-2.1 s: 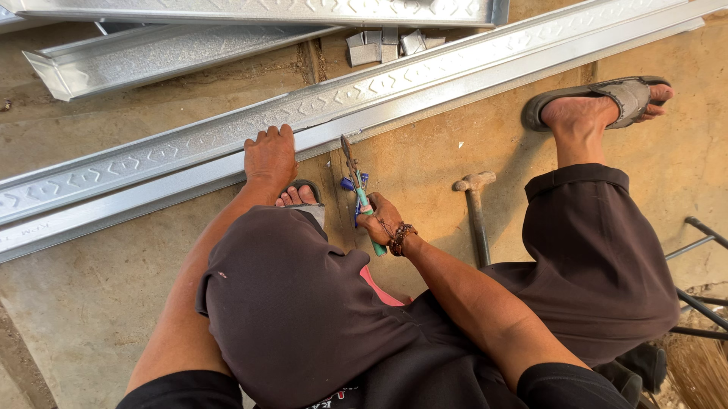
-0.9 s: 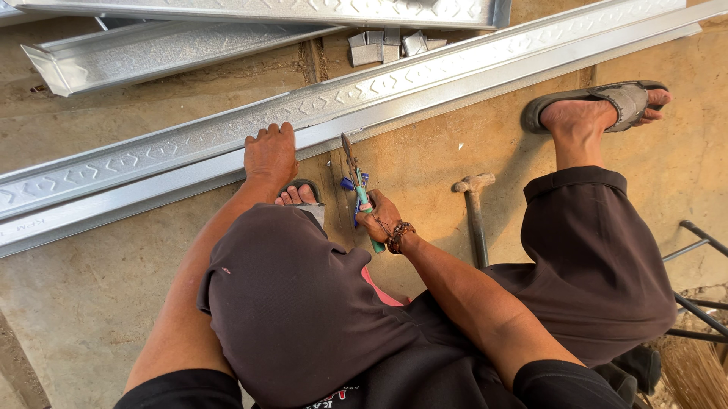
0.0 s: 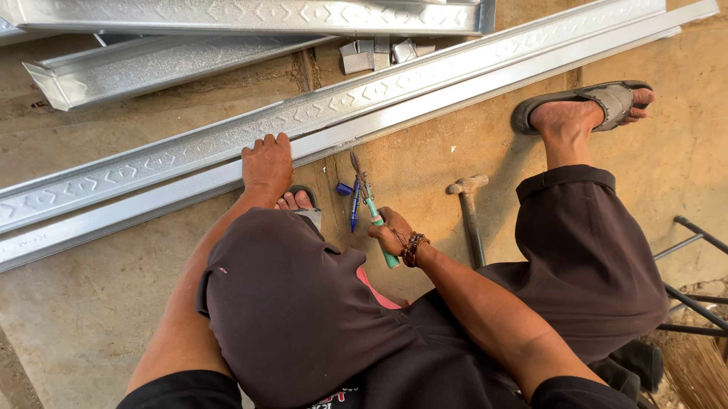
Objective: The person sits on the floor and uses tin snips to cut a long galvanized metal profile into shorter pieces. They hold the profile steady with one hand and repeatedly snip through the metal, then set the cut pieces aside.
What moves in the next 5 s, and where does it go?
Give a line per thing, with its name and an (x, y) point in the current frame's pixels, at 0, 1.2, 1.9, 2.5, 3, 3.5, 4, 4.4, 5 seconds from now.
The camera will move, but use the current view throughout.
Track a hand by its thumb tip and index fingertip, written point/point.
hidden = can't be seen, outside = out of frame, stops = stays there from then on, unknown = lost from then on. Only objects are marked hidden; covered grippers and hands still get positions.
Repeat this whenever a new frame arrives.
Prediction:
right hand: (369, 232)/(376, 219) (375, 238)/(382, 224) (370, 226)/(374, 215) (375, 240)/(383, 227) (366, 228)/(372, 210) (366, 226)/(371, 223) (364, 235)/(371, 217) (363, 228)/(369, 209) (357, 224)/(360, 226)

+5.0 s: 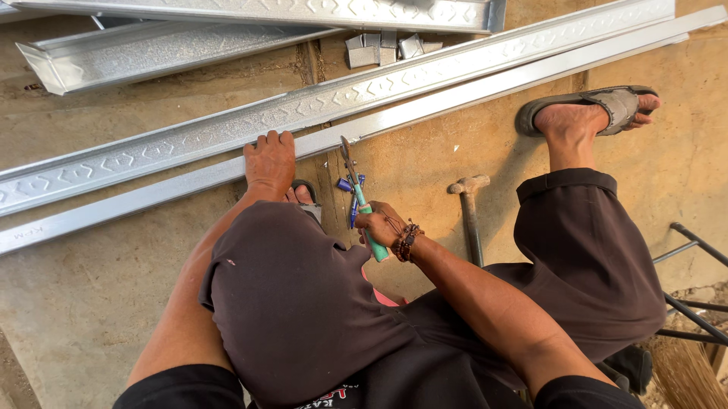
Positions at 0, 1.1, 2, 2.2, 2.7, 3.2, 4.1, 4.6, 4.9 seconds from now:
green-handled tin snips: (361, 198) (357, 203) (355, 202) (355, 201) (355, 199) (352, 198) (385, 198) (373, 209) (372, 208)
left hand: (282, 156)/(283, 147) (283, 154)/(284, 147) (284, 161)/(283, 147) (282, 160)/(283, 147) (292, 166)/(284, 145) (283, 154)/(284, 146) (293, 188)/(283, 149) (299, 179)/(287, 151) (296, 171)/(289, 150)
right hand: (358, 223)/(360, 225) (355, 227)/(361, 226) (354, 227)/(361, 209) (354, 227)/(361, 212) (353, 222)/(362, 205) (351, 228)/(351, 226) (384, 225)/(381, 206) (370, 233)/(372, 225) (368, 233)/(369, 227)

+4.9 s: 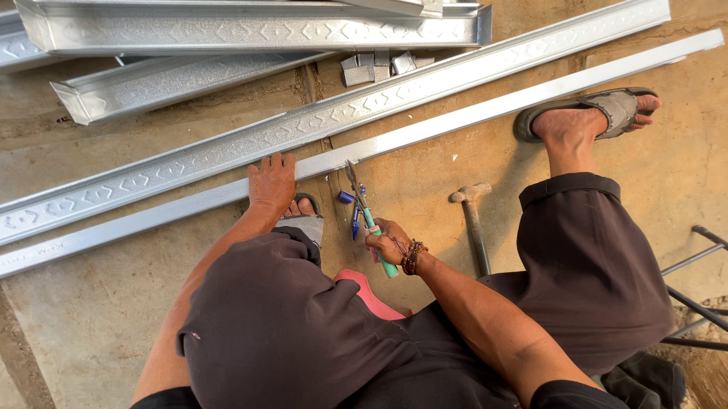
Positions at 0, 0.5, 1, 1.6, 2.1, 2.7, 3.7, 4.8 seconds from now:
right hand: (366, 243)/(367, 237) (360, 242)/(361, 236) (354, 244)/(356, 244) (358, 250)/(361, 234) (359, 256)/(360, 251) (365, 251)/(372, 234) (360, 243)/(366, 230) (372, 242)/(374, 228)

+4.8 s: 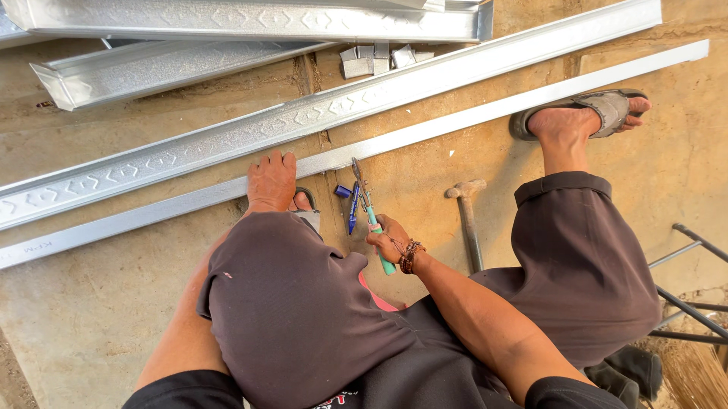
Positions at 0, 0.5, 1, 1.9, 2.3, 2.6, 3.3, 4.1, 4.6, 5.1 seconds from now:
green-handled tin snips: (371, 215) (368, 214) (366, 214) (369, 213) (369, 216) (376, 220) (380, 204) (363, 207) (357, 209) (355, 207)
long galvanized metal profile: (345, 155) (346, 156) (345, 154) (345, 154) (348, 154) (346, 140) (346, 150) (339, 152) (345, 146) (345, 146)
left hand: (286, 172)/(286, 167) (287, 174)/(287, 168) (288, 174)/(286, 167) (287, 173)/(287, 166) (289, 171)/(287, 160) (291, 181)/(278, 142) (292, 192)/(285, 148) (293, 191)/(285, 159) (296, 180)/(288, 154) (298, 178)/(290, 152)
right hand: (369, 238)/(371, 224) (366, 236)/(370, 219) (364, 239)/(369, 236) (367, 237)/(375, 221) (363, 237)/(369, 232) (375, 243)/(372, 236) (378, 228)/(370, 223) (360, 232)/(358, 224) (354, 231)/(360, 220) (350, 228)/(357, 224)

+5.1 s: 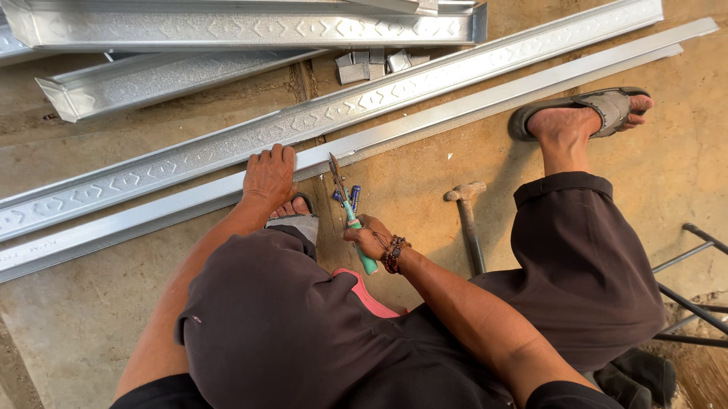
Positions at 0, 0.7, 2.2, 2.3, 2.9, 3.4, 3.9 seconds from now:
green-handled tin snips: (350, 212) (365, 212) (357, 211) stops
right hand: (345, 234)/(353, 229) (360, 228)/(368, 239) (351, 229)/(357, 235) (355, 230)/(363, 235) (351, 231)/(358, 239) (348, 228)/(356, 237) (355, 235)/(359, 236)

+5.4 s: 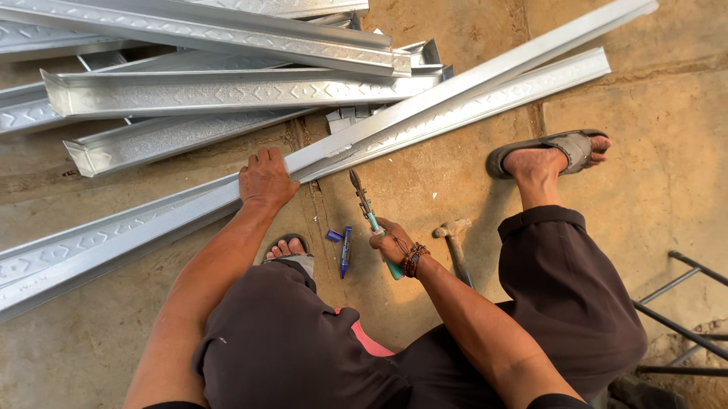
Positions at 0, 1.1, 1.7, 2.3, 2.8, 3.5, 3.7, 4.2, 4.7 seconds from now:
left hand: (294, 181)/(274, 157) (290, 190)/(282, 178) (286, 185)/(284, 179) (291, 191)/(284, 176) (289, 189)/(284, 177) (291, 191)/(283, 174) stops
right hand: (372, 241)/(372, 217) (366, 238)/(375, 227) (370, 223)/(375, 223) (375, 234)/(378, 223) (371, 233)/(378, 224) (368, 225)/(373, 221) (369, 227)/(373, 225) (377, 224)/(378, 218) (369, 233)/(373, 224)

